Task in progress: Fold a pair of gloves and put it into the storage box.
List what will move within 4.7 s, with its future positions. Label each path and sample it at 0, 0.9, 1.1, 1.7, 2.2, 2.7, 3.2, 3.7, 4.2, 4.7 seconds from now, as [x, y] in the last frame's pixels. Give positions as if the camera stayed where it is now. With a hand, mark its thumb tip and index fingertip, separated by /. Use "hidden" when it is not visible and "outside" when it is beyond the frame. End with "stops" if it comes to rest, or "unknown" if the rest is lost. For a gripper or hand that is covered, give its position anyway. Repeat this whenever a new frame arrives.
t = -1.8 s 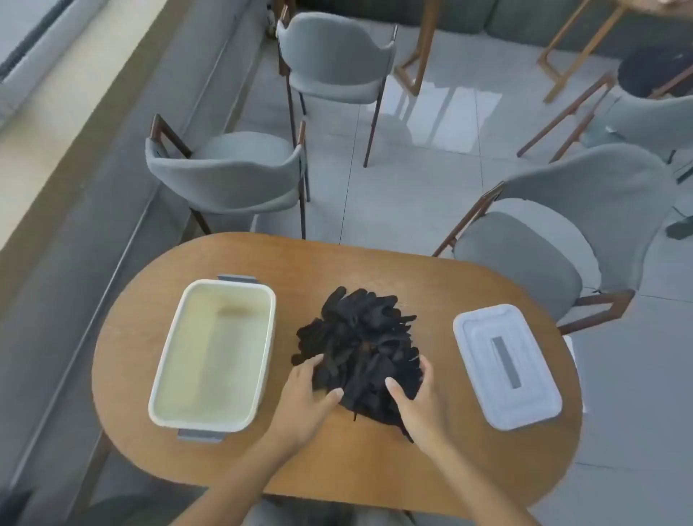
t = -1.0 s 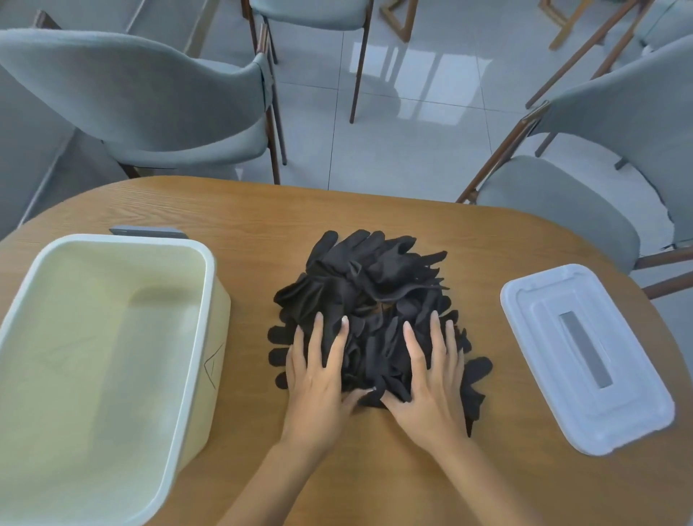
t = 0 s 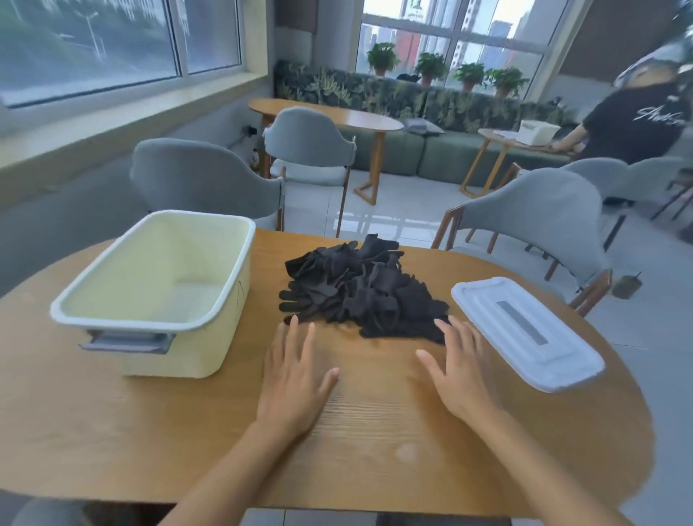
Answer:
black knit glove: hidden [403, 293] [399, 291] [441, 279] [378, 307] [335, 363] [311, 376] [312, 379] stops
black knit glove: hidden hidden hidden hidden hidden hidden hidden hidden [379, 282] [420, 248]
left hand: [336, 362]/[308, 321] [308, 358]/[291, 330] [308, 358]/[292, 330] [309, 358]/[291, 329] [285, 348]/[278, 330] [284, 357]/[291, 351] [280, 357]/[292, 356] [283, 359]/[294, 358] [289, 361]/[297, 362] [292, 362]/[300, 361]
right hand: [424, 347]/[439, 321] [400, 305]/[413, 284] [404, 300]/[408, 286] [474, 253]/[463, 258] [411, 313]/[407, 297] [367, 369]/[356, 358] [313, 399]/[311, 360] [367, 297]/[358, 279] [390, 285]/[386, 280] [430, 222]/[433, 218]

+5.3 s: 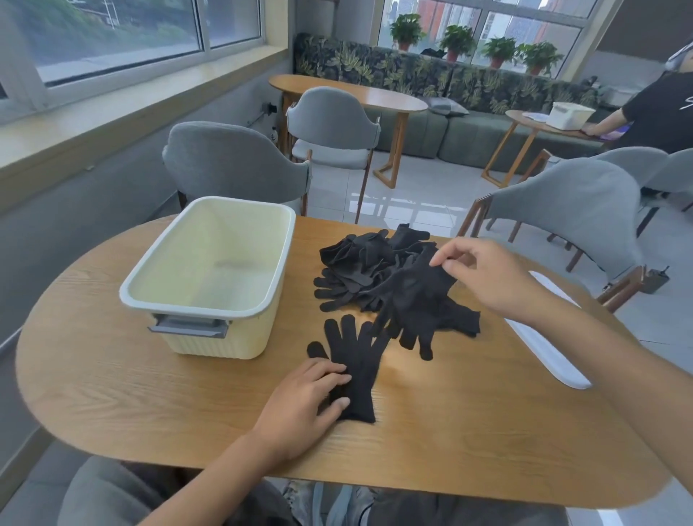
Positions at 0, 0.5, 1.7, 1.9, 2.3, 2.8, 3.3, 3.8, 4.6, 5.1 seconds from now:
black knit glove: [352, 365] [342, 372] [348, 367] [347, 366] [347, 365] [346, 365] [339, 365] [337, 368] [348, 369] [347, 363]
black knit glove: [415, 303] [358, 348] [350, 354] [349, 355] [349, 357] [347, 360] [340, 360] [338, 363] [348, 365] [347, 358]
left hand: [348, 396]/[353, 372] [346, 404]/[342, 366] [342, 400]/[330, 367] [341, 400]/[323, 364] [320, 389]/[319, 360] [341, 391]/[331, 352] [340, 391]/[328, 360] [340, 391]/[324, 366] [340, 394]/[339, 371] [334, 412]/[343, 393]
right hand: [446, 259]/[433, 265] [364, 399]/[355, 367] [365, 400]/[358, 378] [364, 407]/[356, 384] [358, 412]/[350, 396] [364, 349]/[358, 335] [348, 357]/[337, 333] [344, 358]/[331, 328] [358, 338]/[357, 310] [381, 408]/[357, 380]

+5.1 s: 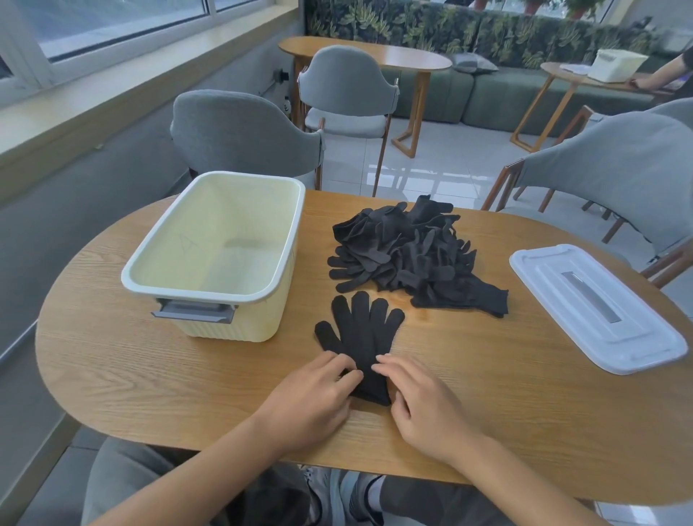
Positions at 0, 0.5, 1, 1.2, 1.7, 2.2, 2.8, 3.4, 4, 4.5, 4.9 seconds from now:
black knit glove: [363, 346] [361, 344] [366, 341] [365, 339] [363, 335] [364, 336] [364, 332] [363, 329] [364, 331] [365, 322] [369, 323]
black knit glove: [363, 342] [361, 339] [366, 337] [365, 335] [363, 331] [364, 332] [364, 329] [364, 326] [364, 329] [365, 321] [369, 322]
left hand: [349, 397]/[359, 378] [347, 373]/[353, 362] [351, 362]/[352, 350] [344, 370]/[353, 361] [355, 377]/[358, 345] [353, 348]/[347, 331] [350, 344]/[353, 328] [352, 354]/[354, 321] [349, 336]/[354, 324] [355, 312]/[348, 311] [355, 316]/[357, 299]
right hand: [399, 393]/[373, 364] [358, 400]/[364, 359] [368, 358]/[373, 342] [372, 361]/[376, 353] [376, 389]/[370, 355] [374, 351]/[374, 346] [376, 336]/[381, 326] [375, 354]/[372, 327] [376, 342]/[381, 325] [375, 311]/[379, 310] [374, 315]/[386, 302]

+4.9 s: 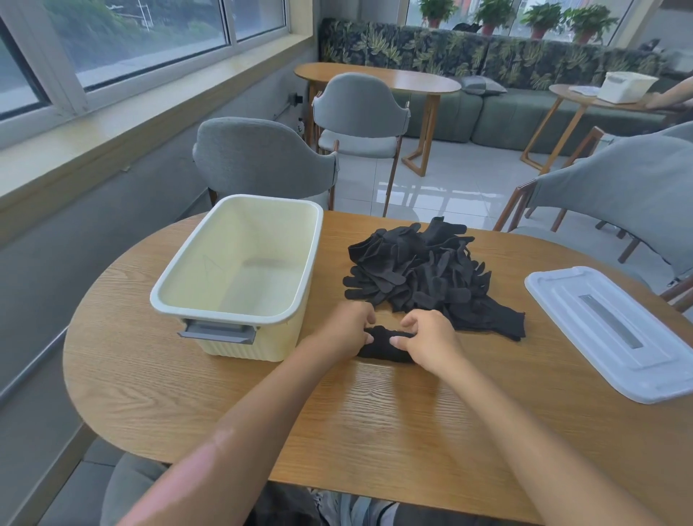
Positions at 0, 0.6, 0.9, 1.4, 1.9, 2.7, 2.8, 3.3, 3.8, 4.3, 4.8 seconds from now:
black knit glove: [384, 345] [382, 348] [388, 347] [353, 281] [239, 269] hidden hidden hidden hidden hidden hidden
black knit glove: [384, 344] [382, 347] [388, 346] [353, 278] [239, 267] hidden hidden hidden hidden hidden hidden
left hand: [371, 337]/[373, 320] [371, 337]/[373, 334] [376, 333]/[378, 329] [347, 258]/[354, 254] [228, 257]/[234, 248] [237, 330]/[239, 323] [238, 330]/[240, 324] [230, 316]/[235, 307] [309, 243]/[294, 237] [393, 303]/[376, 295] [356, 350]/[348, 318]
right hand: [390, 337]/[401, 323] [405, 342]/[388, 330] [409, 341]/[392, 327] [376, 272]/[358, 262] [264, 257]/[249, 252] [260, 331]/[260, 330] [254, 329]/[258, 329] [265, 324]/[272, 321] [320, 213]/[315, 213] [443, 253]/[439, 254] [457, 293]/[469, 302]

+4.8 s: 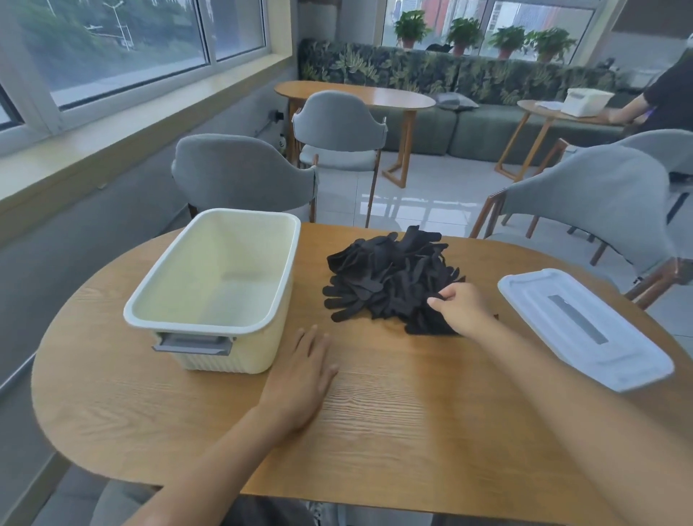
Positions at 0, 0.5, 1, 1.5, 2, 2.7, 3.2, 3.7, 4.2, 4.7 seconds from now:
black knit glove: [417, 289] [419, 263] [437, 240] [390, 337] [379, 406] [378, 407] [377, 403] [376, 407] [378, 392] [369, 382]
black knit glove: hidden hidden [401, 321] [401, 321] [401, 321] [402, 328] [400, 339] [421, 322] [447, 313] [415, 262]
left hand: [335, 358]/[327, 327] [333, 359]/[325, 327] [333, 358]/[325, 326] [331, 359]/[324, 329] [320, 360]/[319, 344] [382, 421]/[392, 386] [382, 431]/[394, 388] [398, 421]/[399, 381] [402, 411]/[408, 358] [361, 417]/[367, 391]
right hand: [432, 298]/[445, 307] [442, 236]/[441, 241] [473, 196]/[468, 201] [427, 274]/[424, 272] [393, 360]/[387, 362] [406, 305]/[408, 287] [397, 322]/[402, 320] [426, 305]/[437, 308] [453, 278]/[454, 271] [435, 253]/[435, 246]

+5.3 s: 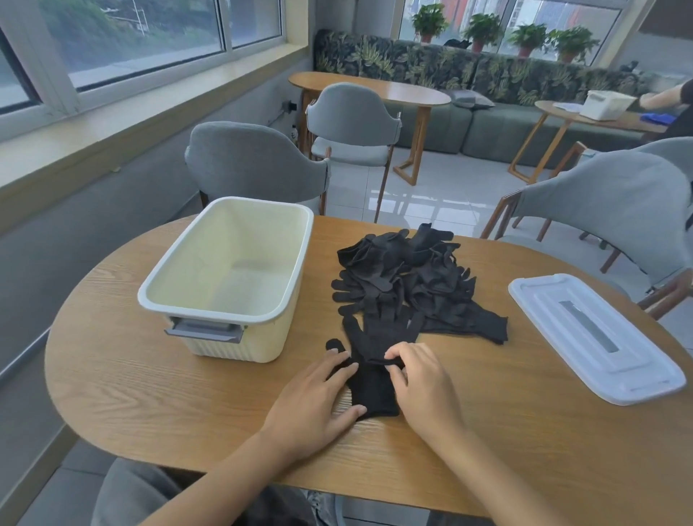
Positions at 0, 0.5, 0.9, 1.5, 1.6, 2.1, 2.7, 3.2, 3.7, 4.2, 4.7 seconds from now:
black knit glove: [382, 336] [373, 355] [372, 356] [371, 357] [370, 357] [370, 359] [366, 365] [364, 370] [365, 368] [371, 367] [373, 364]
left hand: [367, 405]/[357, 358] [367, 407]/[339, 347] [370, 409]/[337, 345] [370, 408]/[334, 344] [370, 409]/[334, 345] [353, 398]/[333, 354] [355, 393]/[355, 362] [363, 400]/[351, 370] [361, 403]/[348, 378] [372, 427]/[372, 402] [352, 408]/[363, 397]
right hand: [392, 367]/[388, 359] [382, 405]/[380, 388] [378, 406]/[375, 391] [382, 410]/[377, 396] [382, 410]/[376, 395] [383, 415]/[372, 400] [369, 352]/[365, 332] [352, 351]/[345, 324] [357, 350]/[350, 320] [387, 373]/[390, 341] [402, 422]/[380, 386]

